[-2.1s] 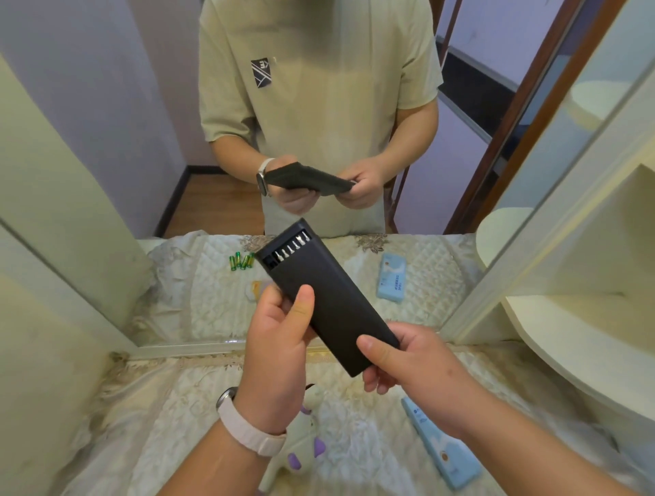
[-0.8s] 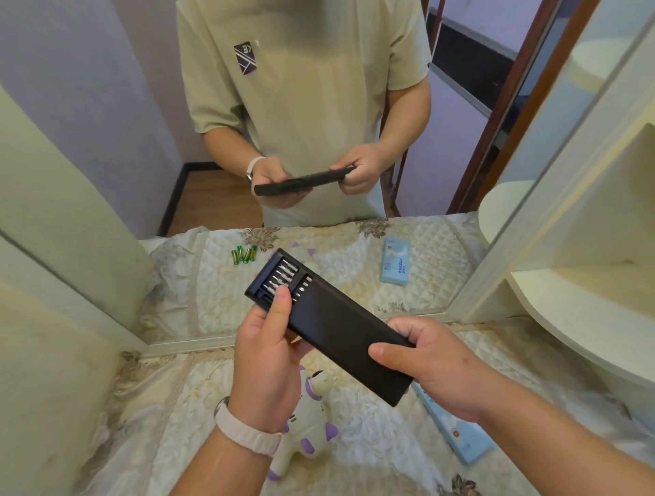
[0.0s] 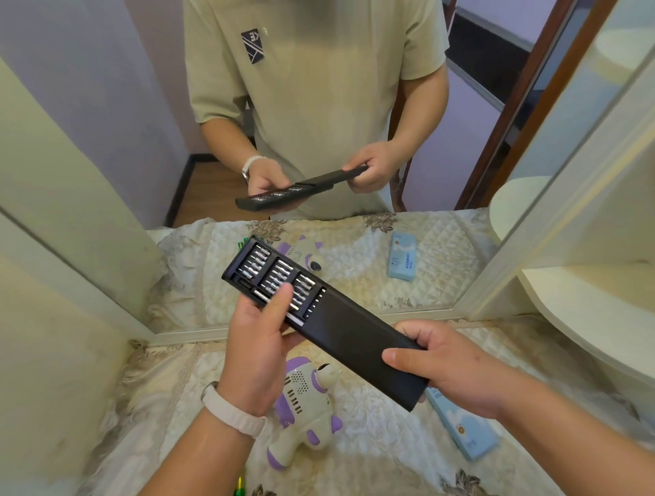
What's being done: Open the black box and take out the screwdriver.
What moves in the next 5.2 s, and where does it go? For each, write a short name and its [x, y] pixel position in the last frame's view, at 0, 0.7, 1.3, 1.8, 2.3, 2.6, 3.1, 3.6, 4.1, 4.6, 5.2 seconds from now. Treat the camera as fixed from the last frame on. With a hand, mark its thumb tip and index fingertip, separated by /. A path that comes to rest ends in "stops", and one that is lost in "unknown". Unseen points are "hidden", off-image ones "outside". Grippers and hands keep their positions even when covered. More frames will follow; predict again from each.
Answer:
black box cover: [363, 346] [395, 364] [378, 400] [397, 420] stops
black screwdriver bit tray: [280, 286] [258, 319] [302, 353] [340, 364] [417, 349] [489, 358] [591, 367] [579, 338] [512, 307] [502, 317] [487, 334]
silver screwdriver handle: [266, 301] [245, 331] [284, 355] [321, 364] [392, 346] [463, 358] [565, 365] [558, 334] [495, 305] [487, 314] [469, 331]
left hand: [289, 286]/[292, 276] [276, 331]/[271, 317] [310, 373]/[309, 351] [352, 384]/[349, 361] [431, 383]/[428, 338] [497, 393]/[515, 348] [609, 419]/[603, 358] [582, 382]/[604, 346] [524, 341]/[527, 306] [524, 349]/[505, 319] [499, 364]/[489, 334]
right hand: [377, 355]/[387, 364] [405, 373]/[406, 376] [384, 422]/[381, 401] [387, 393]/[383, 374] [463, 362]/[437, 320] [509, 360]/[482, 313] [638, 350]/[595, 325] [604, 315]/[585, 309] [524, 281]/[510, 283] [510, 295]/[501, 302] [507, 318]/[480, 307]

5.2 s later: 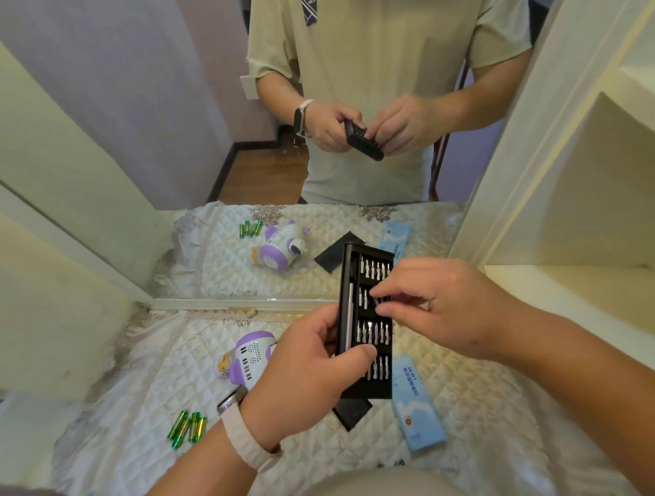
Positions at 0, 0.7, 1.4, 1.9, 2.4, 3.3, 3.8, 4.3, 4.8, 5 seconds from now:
black screwdriver bit tray: [366, 320] [378, 331] [375, 323] [378, 324] [375, 331] [410, 339] [400, 335] [390, 349] [377, 363] [361, 353]
silver screwdriver handle: [349, 315] [359, 326] [354, 318] [358, 318] [354, 330] [390, 356] [383, 356] [364, 372] [297, 386] [298, 377]
small metal screwdriver bit: [372, 300] [385, 312] [408, 288] hidden hidden hidden hidden hidden hidden hidden
left hand: [369, 349]/[372, 320] [384, 361]/[385, 333] [380, 347]/[383, 319] [385, 345]/[388, 324] [381, 350]/[375, 322] [409, 349]/[387, 317] [388, 326]/[371, 319] [358, 356]/[363, 355] [290, 364]/[298, 368] [293, 357]/[300, 360]
right hand: [377, 305]/[366, 293] [388, 308]/[375, 307] [405, 295]/[402, 295] [411, 319]/[400, 316] [384, 333]/[376, 322] [419, 343]/[411, 330] [409, 340]/[403, 328] [396, 350]/[392, 343] [381, 356]/[379, 359] [363, 348]/[366, 350]

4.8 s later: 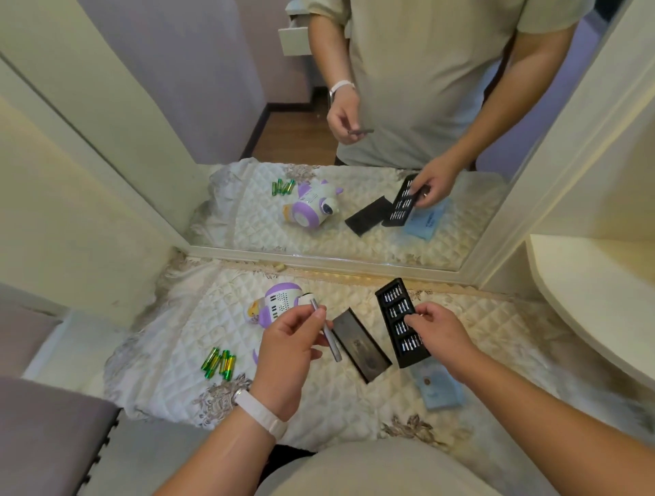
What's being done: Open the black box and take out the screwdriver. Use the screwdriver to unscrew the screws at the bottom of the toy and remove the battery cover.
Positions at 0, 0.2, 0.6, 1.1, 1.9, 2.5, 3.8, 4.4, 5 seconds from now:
black screwdriver bit tray: [403, 322] [386, 313] [373, 306] [372, 314] stops
silver screwdriver handle: [326, 330] [327, 324] [339, 320] [351, 328] [387, 302] [406, 310] [344, 339] [340, 341] [330, 316]
small metal screwdriver bit: hidden hidden hidden hidden [416, 292] [420, 299] [313, 327] [309, 323] [298, 303]
left hand: [322, 309]/[329, 314] [324, 305]/[330, 308] [334, 303]/[339, 303] [347, 310]/[352, 309] [390, 305]/[402, 301] [416, 309]/[423, 287] [315, 337]/[317, 336] [294, 328]/[271, 318] [280, 317]/[264, 304]
right hand: [408, 316]/[406, 319] [389, 308]/[392, 311] [377, 301]/[384, 305] [400, 305]/[389, 300] [421, 293]/[414, 292] [422, 294]/[419, 296] [343, 342]/[340, 346] [335, 340]/[332, 344] [326, 316]/[321, 323]

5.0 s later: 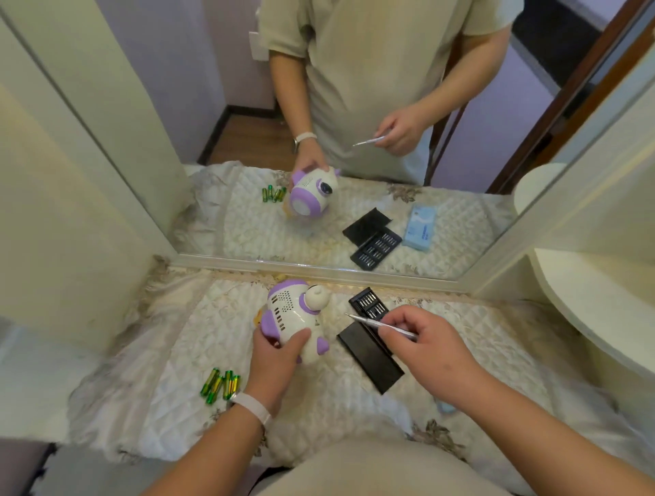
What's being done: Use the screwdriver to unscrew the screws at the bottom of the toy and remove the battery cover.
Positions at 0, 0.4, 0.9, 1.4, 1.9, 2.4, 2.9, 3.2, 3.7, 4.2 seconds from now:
silver screwdriver handle: [387, 327] [392, 273] [409, 263] [420, 252] [427, 254] [445, 252] [444, 259] [453, 264] [429, 283] [415, 303]
small metal screwdriver bit: [350, 315] [343, 265] [356, 255] [364, 251] [376, 255] [384, 256] [382, 262] [387, 271] [366, 293] [350, 317]
white and purple bubble gun toy: [294, 316] [303, 265] [317, 252] [320, 243] [329, 241] [334, 242] [331, 246] [334, 253] [310, 274] [297, 295]
left hand: [306, 331]/[282, 318] [311, 281]/[290, 258] [328, 272]/[307, 245] [339, 271]/[303, 238] [355, 279]/[306, 230] [357, 278]/[311, 232] [355, 284]/[310, 236] [363, 293]/[310, 243] [342, 313]/[286, 261] [329, 340]/[272, 285]
right hand: [380, 327]/[380, 335] [383, 280]/[382, 281] [398, 272]/[391, 269] [416, 264]/[406, 257] [416, 236]/[412, 244] [425, 250]/[425, 244] [427, 244]/[428, 248] [430, 266]/[433, 253] [404, 270]/[405, 270] [395, 310]/[393, 305]

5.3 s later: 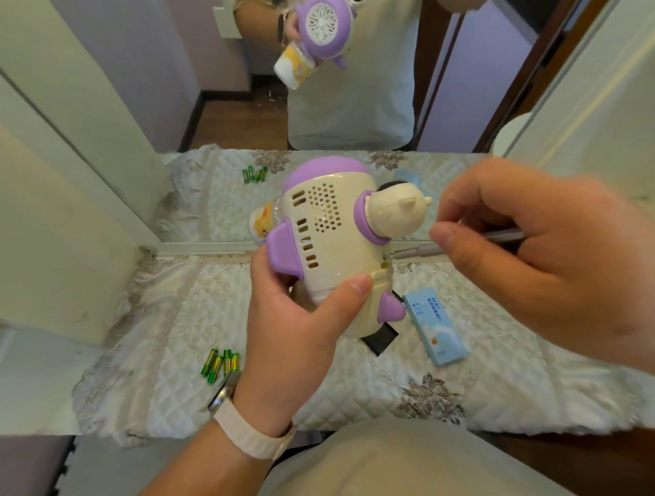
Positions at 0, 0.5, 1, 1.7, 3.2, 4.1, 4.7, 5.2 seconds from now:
silver screwdriver handle: [458, 242] [498, 237] [476, 227] [441, 192] [430, 189] [433, 194] [435, 196] [434, 199]
small metal screwdriver bit: [389, 256] [421, 248] [406, 239] [381, 203] [373, 203] [376, 211] stops
white and purple bubble gun toy: [333, 241] [357, 232] [347, 226] [332, 203] [331, 206] [334, 213] [336, 215] [338, 218]
left hand: [365, 280]/[312, 237] [383, 270]/[333, 225] [374, 262]/[326, 222] [355, 230]/[316, 199] [345, 230]/[317, 207] [349, 237]/[322, 212] stops
right hand: [436, 233]/[440, 232] [475, 231]/[475, 227] [453, 235]/[466, 226] [419, 184]/[425, 191] [411, 181]/[414, 180] [415, 197]/[421, 182] [418, 204]/[417, 185] [417, 202]/[413, 186]

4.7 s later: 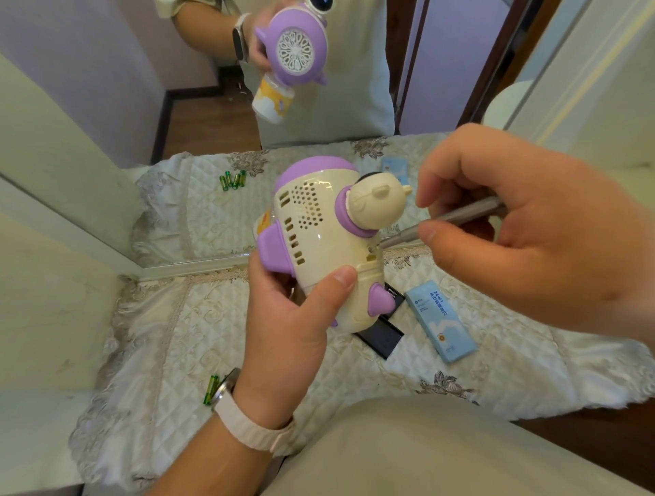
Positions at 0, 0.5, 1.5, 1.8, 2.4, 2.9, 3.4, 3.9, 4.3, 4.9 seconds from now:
silver screwdriver handle: [443, 222] [442, 226] [442, 229] [445, 230] [437, 225] [437, 229] [455, 233] [406, 308] [370, 350] [357, 363]
small metal screwdriver bit: [376, 246] [377, 250] [376, 251] [376, 250] [371, 249] [372, 251] [385, 252] [381, 293] [356, 344] [344, 355]
white and purple bubble gun toy: [325, 239] [328, 242] [328, 244] [329, 243] [326, 244] [326, 245] [324, 248] [294, 269] [281, 305] [258, 338]
left hand: [346, 272]/[310, 235] [345, 273]/[305, 235] [347, 275]/[307, 237] [347, 270]/[308, 236] [344, 272]/[307, 239] [345, 275]/[305, 236] [346, 276]/[307, 240] [318, 287]/[282, 272] [303, 319]/[267, 310] [284, 351]/[247, 344]
right hand: [423, 232]/[419, 211] [421, 230]/[415, 213] [411, 228]/[434, 223] [420, 241]/[435, 227] [412, 237]/[416, 214] [403, 224]/[425, 221] [433, 243]/[441, 239] [415, 318]/[403, 308] [373, 354]/[378, 358] [354, 365]/[370, 365]

